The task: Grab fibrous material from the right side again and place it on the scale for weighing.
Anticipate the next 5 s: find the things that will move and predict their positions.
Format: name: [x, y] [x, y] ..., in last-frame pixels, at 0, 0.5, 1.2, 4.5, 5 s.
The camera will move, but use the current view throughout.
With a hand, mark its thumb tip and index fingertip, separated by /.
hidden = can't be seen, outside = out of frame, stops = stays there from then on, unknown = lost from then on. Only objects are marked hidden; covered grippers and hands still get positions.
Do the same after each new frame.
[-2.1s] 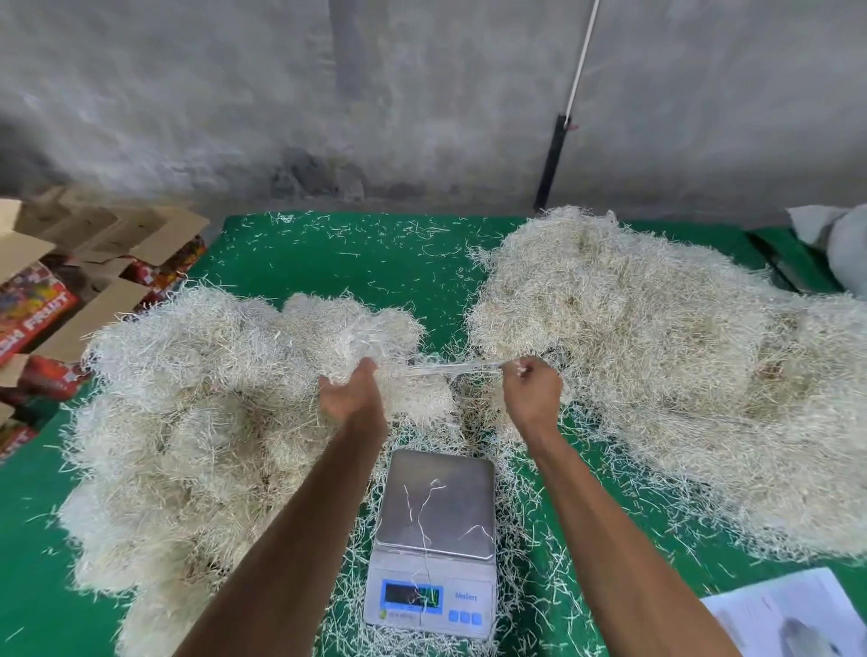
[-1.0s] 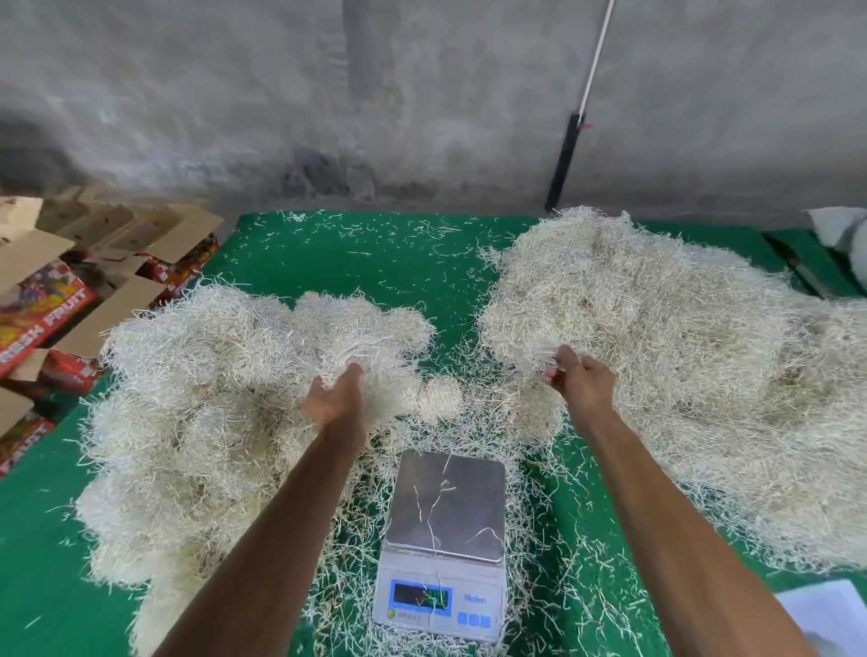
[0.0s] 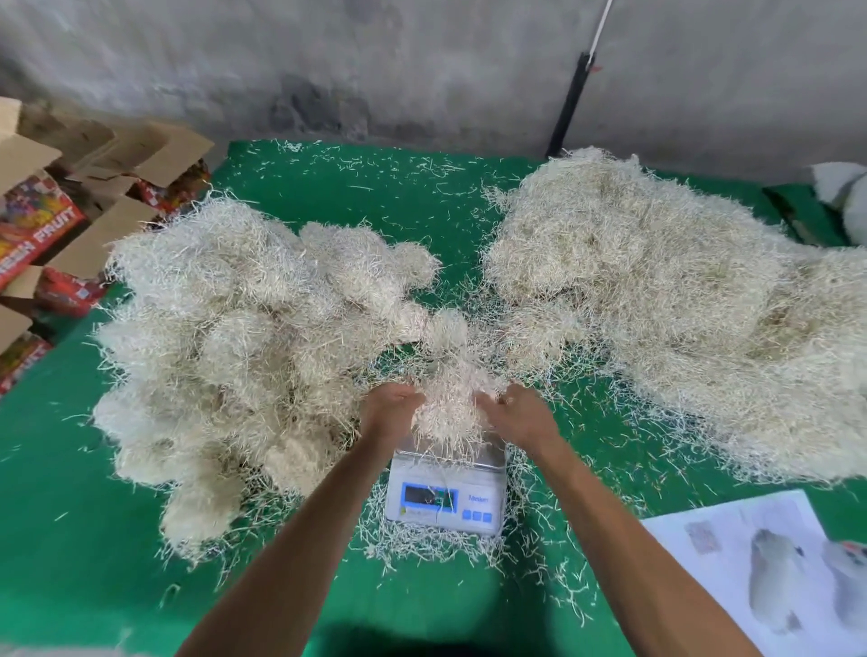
left hand: [425, 397]/[417, 397] [390, 408]/[388, 405] [382, 421]/[382, 416] unknown
right hand: [477, 390]/[502, 403] [512, 411]/[533, 397] [504, 408]/[528, 397] [558, 282]/[576, 283] unknown

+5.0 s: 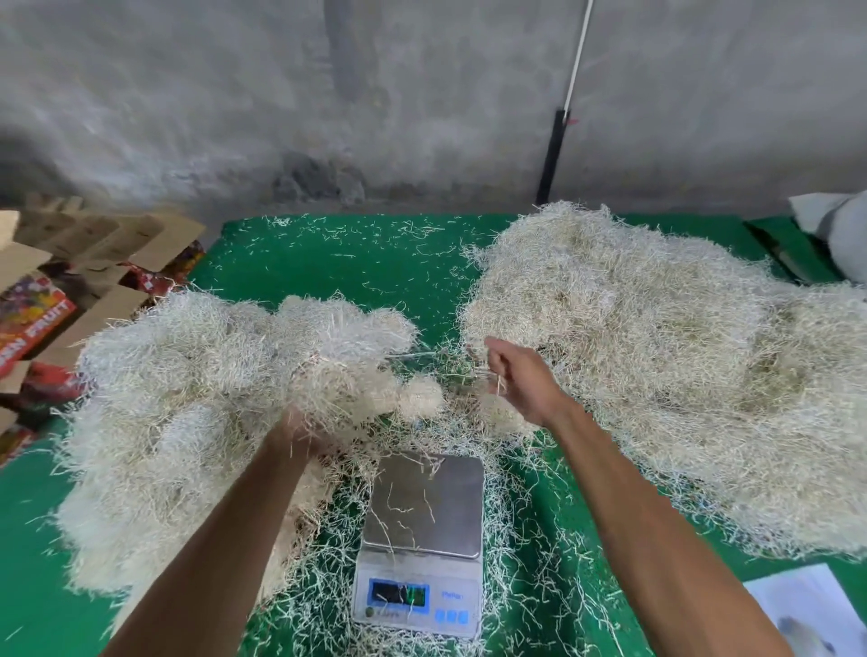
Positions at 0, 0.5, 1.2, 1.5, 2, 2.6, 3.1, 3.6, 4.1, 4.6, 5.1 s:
clump of pale shredded fibre: hidden [384, 425] [407, 501] [407, 501] [407, 501] [393, 499] [344, 487] [379, 442] [396, 416] [391, 399] [399, 400]

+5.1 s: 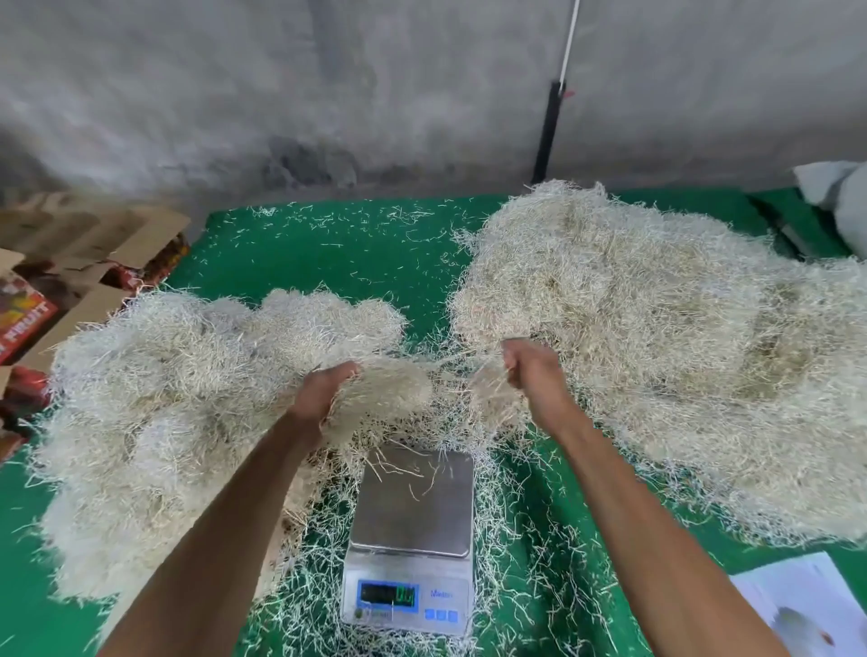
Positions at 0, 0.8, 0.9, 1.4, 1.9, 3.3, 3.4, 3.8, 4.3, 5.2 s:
clump of pale shredded fibre: [379, 400] [375, 409] [378, 409] [381, 400] [360, 372] [399, 494] stops
left hand: [359, 361]/[368, 376] [358, 378]/[362, 384] [359, 373]/[363, 378] [358, 360]/[374, 372] [343, 336]/[362, 346] [320, 520]/[323, 511] [321, 522]/[326, 516] [313, 523]/[324, 520] [306, 529]/[321, 523] [330, 470]/[338, 448]
right hand: [508, 346]/[500, 370] [535, 330]/[550, 336] [530, 343]/[559, 344] [467, 376]/[461, 388] [491, 351]/[515, 340] [419, 473]/[433, 447] [424, 483]/[440, 456] [422, 493]/[437, 465] [410, 491]/[443, 469] [429, 458]/[449, 447]

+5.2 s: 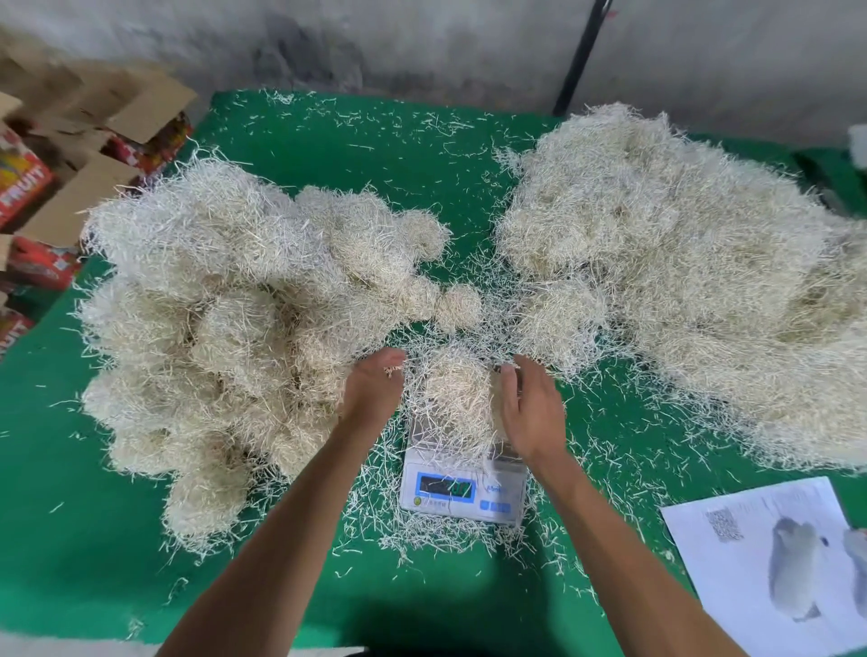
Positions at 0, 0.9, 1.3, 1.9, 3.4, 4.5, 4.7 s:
clump of pale shredded fibre: [458, 400] [458, 400] [458, 400] [458, 400] [458, 399] [438, 298] [434, 287]
left hand: [395, 372]/[403, 351] [423, 212]/[430, 196] [467, 101]/[474, 87] [449, 302]/[434, 295] [433, 342]/[433, 345] [442, 290]/[477, 300] [417, 268]/[455, 265]
right hand: [507, 366]/[516, 359] [493, 298]/[501, 276] [432, 215]/[458, 184] [530, 277]/[524, 268] [509, 378]/[489, 390] [441, 310]/[425, 270] [446, 325]/[436, 271]

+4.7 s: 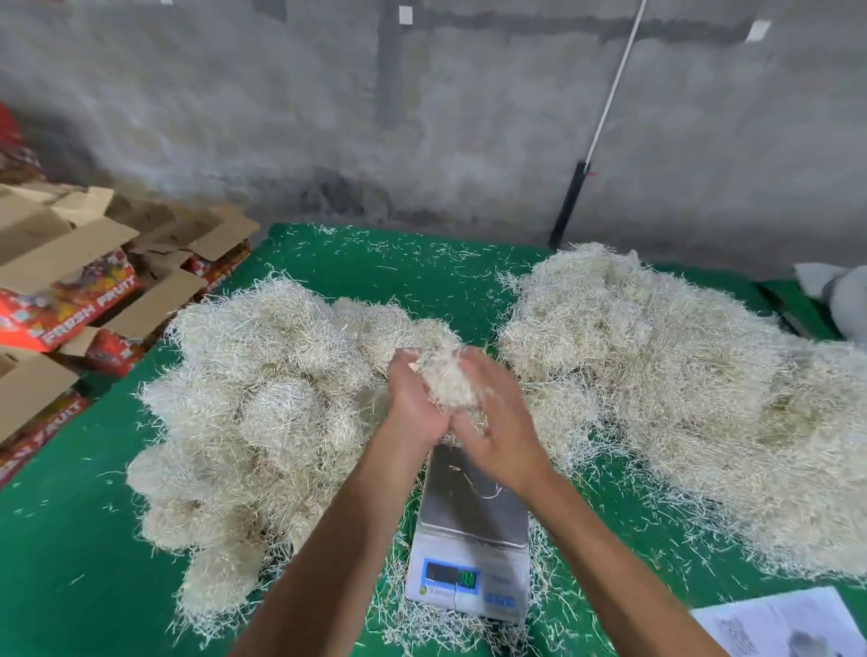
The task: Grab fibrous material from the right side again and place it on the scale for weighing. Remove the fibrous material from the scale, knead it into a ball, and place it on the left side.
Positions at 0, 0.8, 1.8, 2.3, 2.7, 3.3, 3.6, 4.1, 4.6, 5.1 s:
clump of pale shredded fibre: [446, 379] [388, 351] [398, 354] stops
clump of pale shredded fibre: [559, 423] [559, 423] [559, 423] [548, 409] [531, 428] [505, 412] [482, 470] [477, 486] stops
left hand: [434, 362]/[464, 361] [359, 322]/[360, 330] [471, 380]/[475, 380] [536, 391]/[533, 392] [517, 398]/[516, 405] [498, 376]/[465, 382] [481, 423]/[441, 428] [435, 488]/[421, 491] [413, 494]/[418, 488] [408, 500]/[409, 495]
right hand: [456, 405]/[449, 364] [388, 375]/[387, 337] [500, 377]/[512, 369] [530, 414]/[554, 388] [532, 429]/[547, 419] [538, 378]/[545, 375] [489, 457]/[512, 426] [525, 478]/[544, 467] [538, 528]/[558, 513] [551, 556]/[573, 539]

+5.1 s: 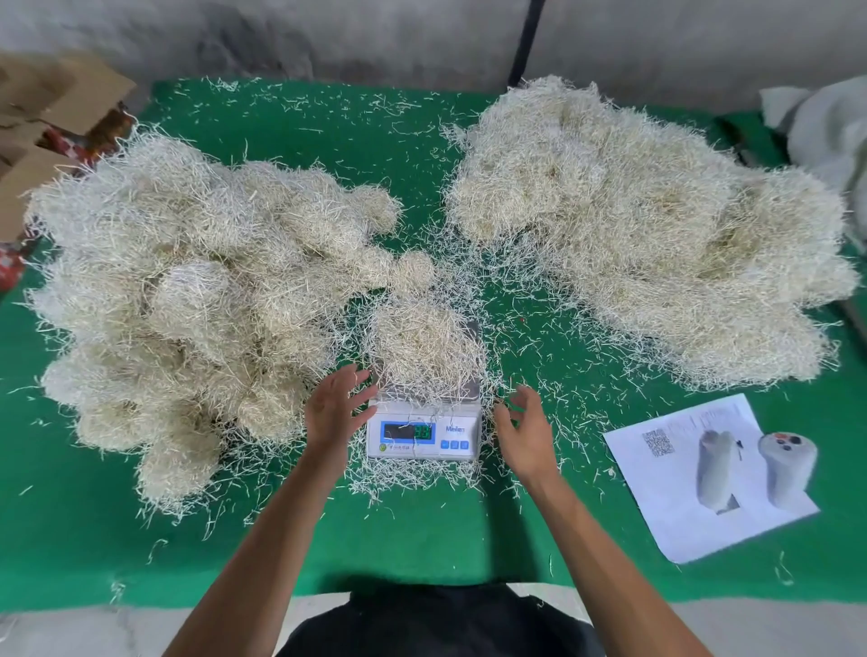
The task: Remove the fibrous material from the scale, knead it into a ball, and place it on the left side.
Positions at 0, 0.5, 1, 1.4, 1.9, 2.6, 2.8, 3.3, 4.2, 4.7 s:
left hand: [353, 371]/[356, 367] [440, 290]/[443, 284] [516, 239]/[511, 241] [498, 260]/[494, 266] [501, 263]/[504, 271] [421, 278]/[425, 284] [410, 246]/[439, 260] [370, 284]/[368, 282] [355, 356]/[356, 353] [357, 330]/[355, 339]
right hand: [499, 403]/[520, 385] [509, 338]/[529, 320] [527, 277]/[540, 260] [517, 267]/[514, 254] [505, 282]/[497, 287] [473, 239]/[477, 255] [413, 275]/[414, 284] [426, 282]/[431, 273] [456, 348]/[464, 306] [456, 287]/[463, 296]

